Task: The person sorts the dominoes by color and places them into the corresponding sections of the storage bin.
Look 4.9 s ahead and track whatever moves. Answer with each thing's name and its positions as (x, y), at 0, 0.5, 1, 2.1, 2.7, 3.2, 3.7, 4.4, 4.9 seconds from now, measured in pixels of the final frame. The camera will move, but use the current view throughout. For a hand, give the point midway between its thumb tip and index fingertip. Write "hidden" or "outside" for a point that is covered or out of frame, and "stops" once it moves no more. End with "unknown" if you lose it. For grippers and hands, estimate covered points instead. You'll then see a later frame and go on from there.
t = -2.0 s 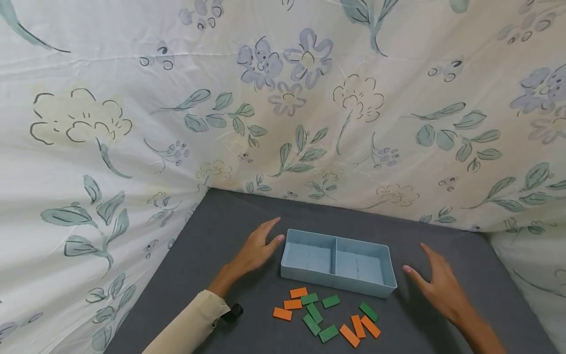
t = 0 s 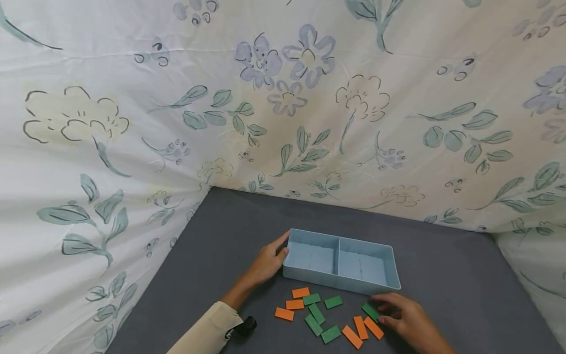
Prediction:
green domino: (371, 312) (367, 322) (369, 322) (350, 296) (333, 271) (317, 261) (308, 254) (299, 248) (295, 248)
right hand: (376, 313) (369, 327) (369, 326) (351, 299) (336, 273) (320, 263) (311, 255) (301, 249) (296, 250)

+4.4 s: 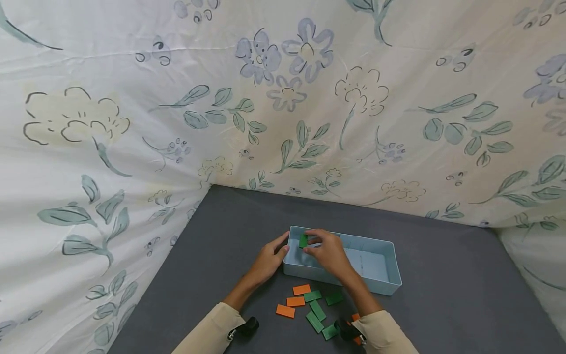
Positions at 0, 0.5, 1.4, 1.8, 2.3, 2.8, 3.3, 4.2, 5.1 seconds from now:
green domino: (303, 241) (299, 242) (294, 246) stops
right hand: (305, 242) (300, 244) (296, 242) (298, 242) (306, 245) (319, 255) (330, 270) (330, 303) (334, 308)

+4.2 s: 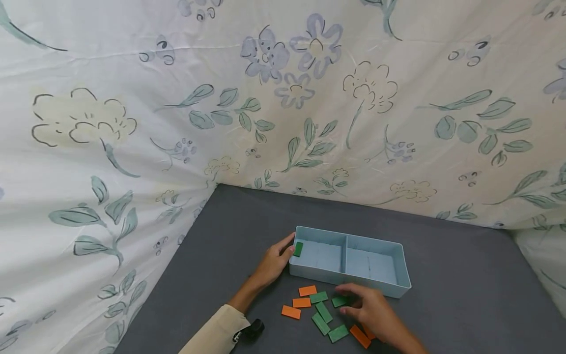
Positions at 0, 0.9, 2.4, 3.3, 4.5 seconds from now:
green domino: (341, 301) (341, 303) (336, 298) (326, 265) (309, 248)
right hand: (339, 304) (343, 308) (333, 300) (327, 268) (310, 249)

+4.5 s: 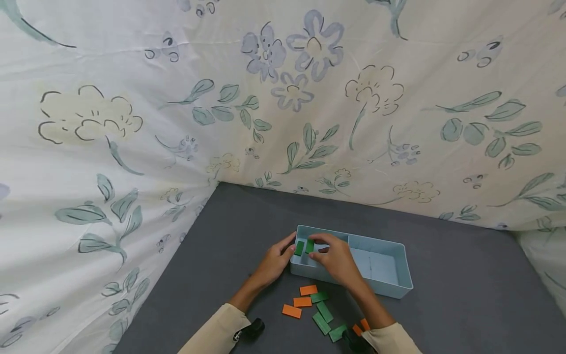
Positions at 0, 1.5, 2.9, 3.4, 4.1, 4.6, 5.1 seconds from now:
right hand: (311, 247) (310, 248) (316, 283) (317, 295) (324, 305) (320, 312) (318, 312)

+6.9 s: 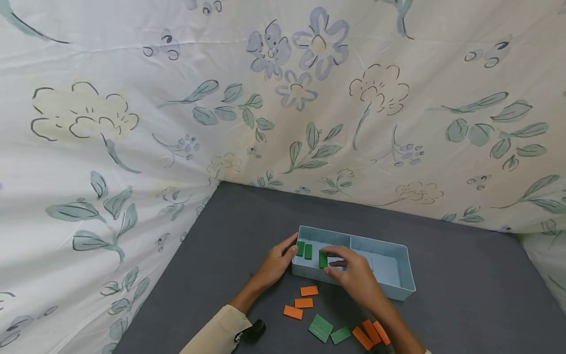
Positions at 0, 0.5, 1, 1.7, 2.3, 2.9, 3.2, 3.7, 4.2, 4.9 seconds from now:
green domino: (323, 260) (320, 251) (317, 249) (316, 250) stops
right hand: (323, 261) (321, 252) (317, 250) (317, 252) (314, 253) (317, 254) (322, 258) (329, 275) (330, 304) (338, 328)

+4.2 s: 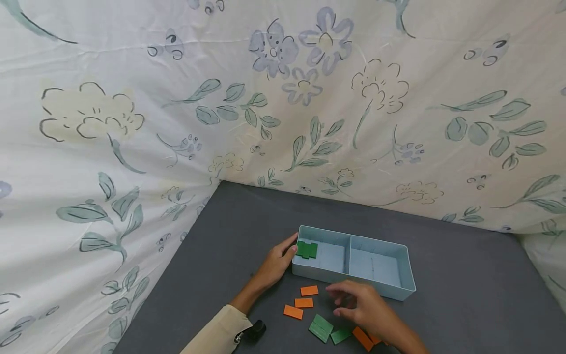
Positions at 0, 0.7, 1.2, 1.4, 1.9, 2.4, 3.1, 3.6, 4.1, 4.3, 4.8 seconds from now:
green domino: (341, 334) (340, 334) (338, 329) (337, 328) (335, 317) (335, 311) (326, 289) (322, 265) (314, 254) (311, 250) (306, 248)
right hand: (331, 305) (339, 328) (336, 321) (333, 328) (332, 319) (332, 315) (325, 289) (323, 267) (316, 254) (313, 251) (307, 247)

